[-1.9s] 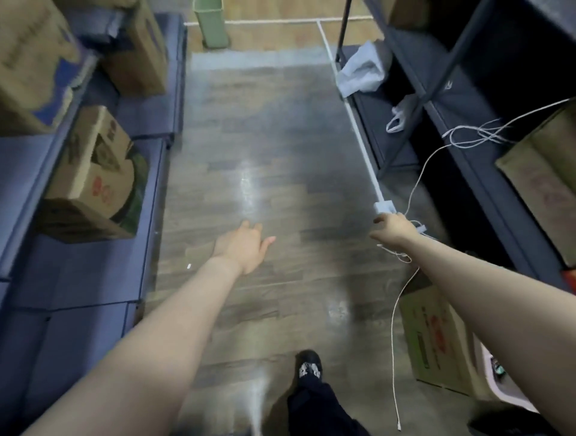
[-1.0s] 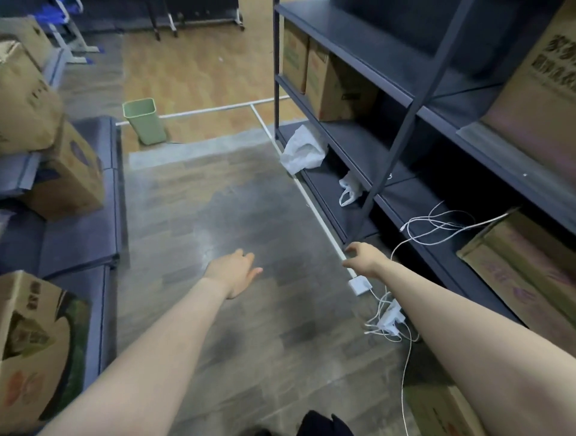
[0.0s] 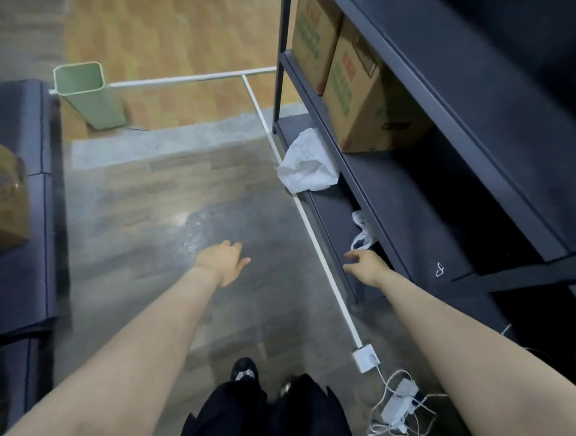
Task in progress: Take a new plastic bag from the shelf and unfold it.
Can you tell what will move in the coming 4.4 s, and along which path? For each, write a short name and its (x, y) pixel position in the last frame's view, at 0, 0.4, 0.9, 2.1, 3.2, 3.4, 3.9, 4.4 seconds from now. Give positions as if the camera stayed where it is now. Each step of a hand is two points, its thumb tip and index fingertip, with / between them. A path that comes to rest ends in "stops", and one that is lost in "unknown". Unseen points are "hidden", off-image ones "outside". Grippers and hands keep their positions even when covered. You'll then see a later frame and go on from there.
white plastic bag with blue print: (363, 231) (363, 231) (363, 231) (330, 218) (199, 109) (154, 63) outside outside
left hand: (248, 256)/(234, 253) (278, 220)/(268, 217) (284, 228)/(280, 225) (276, 225)/(274, 224) (144, 118)/(138, 117) (80, 65)/(74, 66) outside outside
right hand: (346, 268)/(346, 256) (337, 230)/(340, 225) (337, 233)/(350, 225) (342, 222)/(340, 215) (219, 87)/(208, 90) (174, 30)/(159, 38) outside outside

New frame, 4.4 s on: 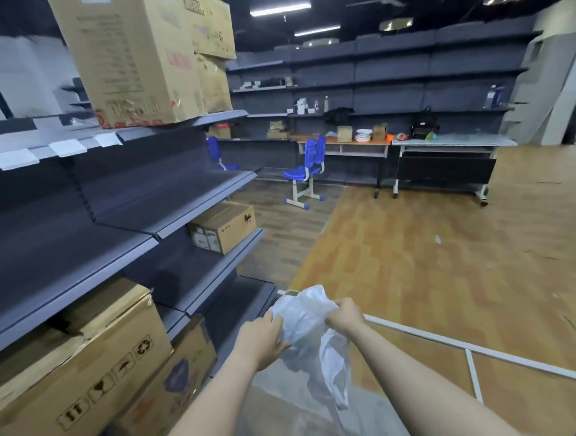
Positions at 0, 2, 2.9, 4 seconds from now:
white plastic bag with blue print: (312, 337) (296, 234) (275, 219) (295, 227)
left hand: (291, 339)/(275, 328) (260, 237)/(266, 237) (270, 212)/(261, 212) (265, 222)/(261, 221)
right hand: (334, 318)/(338, 317) (336, 232)/(335, 236) (300, 210)/(302, 213) (323, 214)/(323, 216)

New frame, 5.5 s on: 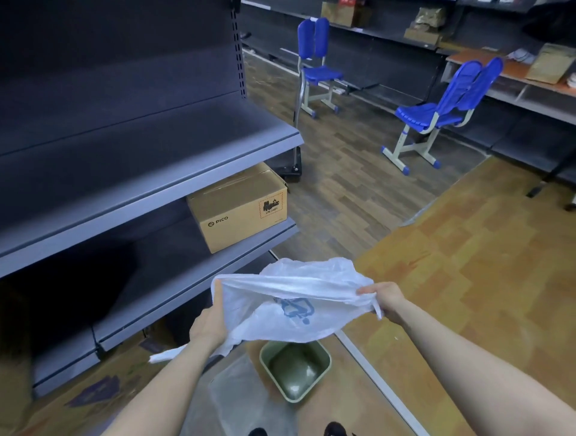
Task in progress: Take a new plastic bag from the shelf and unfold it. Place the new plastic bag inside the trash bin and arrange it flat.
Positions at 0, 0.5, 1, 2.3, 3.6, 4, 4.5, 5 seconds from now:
white plastic bag with blue print: (290, 301) (336, 362) (348, 421) (344, 428) (325, 353) (318, 352) (300, 364) (289, 362)
left hand: (223, 308)/(217, 285) (251, 406)/(245, 366) outside (261, 380)/(262, 349) (357, 398)/(315, 352) (315, 373)/(314, 351) (271, 374)/(275, 368) (272, 384)/(284, 355)
right hand: (361, 296)/(360, 301) (420, 332)/(418, 330) (418, 376)/(434, 383) (402, 343)/(393, 331) (337, 373)/(318, 348) (320, 369)/(312, 349) (332, 350)/(330, 320) (304, 372)/(296, 362)

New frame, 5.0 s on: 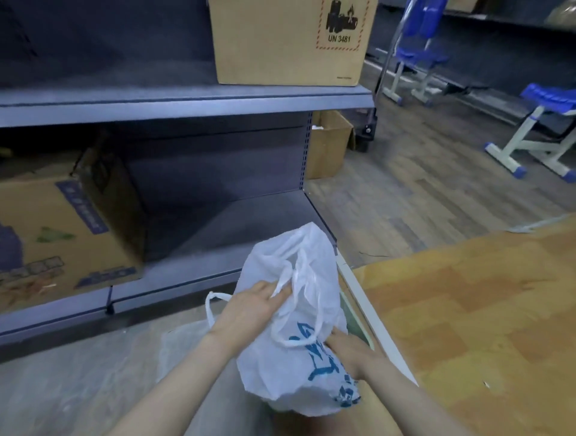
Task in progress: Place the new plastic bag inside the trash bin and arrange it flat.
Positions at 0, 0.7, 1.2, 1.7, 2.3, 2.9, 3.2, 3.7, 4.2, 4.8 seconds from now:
white plastic bag with blue print: (292, 319) (291, 323) (291, 329) (293, 331) (301, 341) (314, 358) (307, 345) (309, 337) (312, 348) (314, 358)
left hand: (246, 341)/(288, 295) (278, 313)/(297, 290) (267, 320)/(283, 285) (231, 305)/(263, 290) (254, 349)/(250, 333) (291, 397)/(265, 409) (267, 405)/(274, 328) (263, 331)/(265, 315) (271, 336)/(267, 279) (302, 372)/(296, 332)
right hand: (314, 352)/(305, 333) (306, 364)/(285, 332) (308, 330)/(298, 296) (350, 342)/(346, 315) (388, 338)/(378, 320) (367, 391)/(355, 334) (358, 392)/(359, 326) (358, 328)/(351, 302) (350, 342)/(340, 302) (340, 326)/(339, 309)

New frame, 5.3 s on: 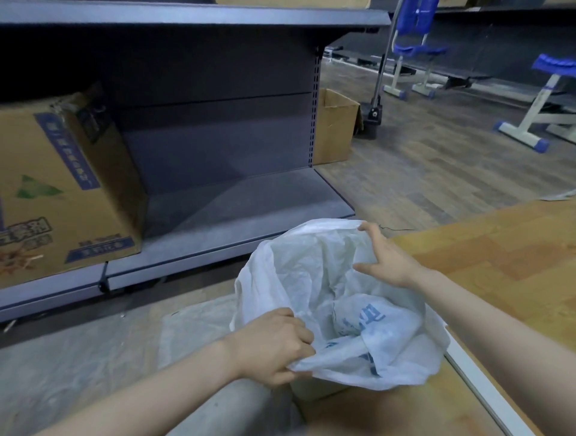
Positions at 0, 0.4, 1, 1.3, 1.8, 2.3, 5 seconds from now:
white plastic bag with blue print: (337, 304) (331, 300) (341, 318) (345, 332) (357, 327) (371, 331) (365, 350)
light green trash bin: (317, 387) (317, 387) (317, 387) (317, 387) (317, 387) (317, 387) (351, 369)
left hand: (309, 373)/(290, 366) (279, 345)/(265, 345) (274, 346)/(297, 308) (317, 384)/(299, 362) (305, 381)/(288, 350) (281, 347)/(334, 328) (311, 392)/(307, 392)
right hand: (354, 266)/(360, 230) (370, 279)/(368, 286) (406, 320)/(402, 299) (404, 357)/(388, 276) (470, 367)/(452, 366) (503, 393)/(459, 337) (365, 401)/(355, 391)

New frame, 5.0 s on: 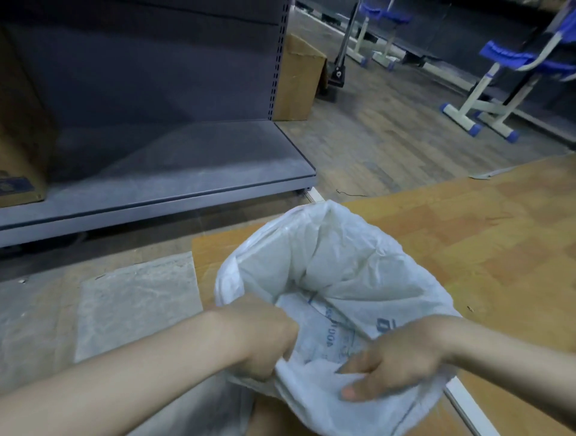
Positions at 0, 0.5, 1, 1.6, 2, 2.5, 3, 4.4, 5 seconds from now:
white plastic bag with blue print: (333, 310) (339, 319) (327, 308) (335, 312) (345, 304) (349, 313) (349, 303) (343, 285) (328, 282)
light green trash bin: (333, 333) (338, 353) (326, 334) (336, 346) (324, 354) (329, 361) (328, 344) (316, 331) (303, 331)
left hand: (273, 356)/(269, 357) (235, 354)/(313, 324) (243, 396)/(224, 383) (303, 425)/(263, 378) (234, 330)/(246, 332) (304, 355)/(288, 341) (251, 321)/(289, 320) (254, 245)/(268, 256) (220, 239)/(224, 240)
right hand: (334, 362)/(318, 351) (307, 330)/(314, 347) (283, 358)/(288, 342) (295, 343)/(291, 323) (310, 338)/(305, 334) (297, 363)/(355, 363) (362, 358)/(350, 300) (333, 169)/(331, 171) (329, 175)/(314, 184)

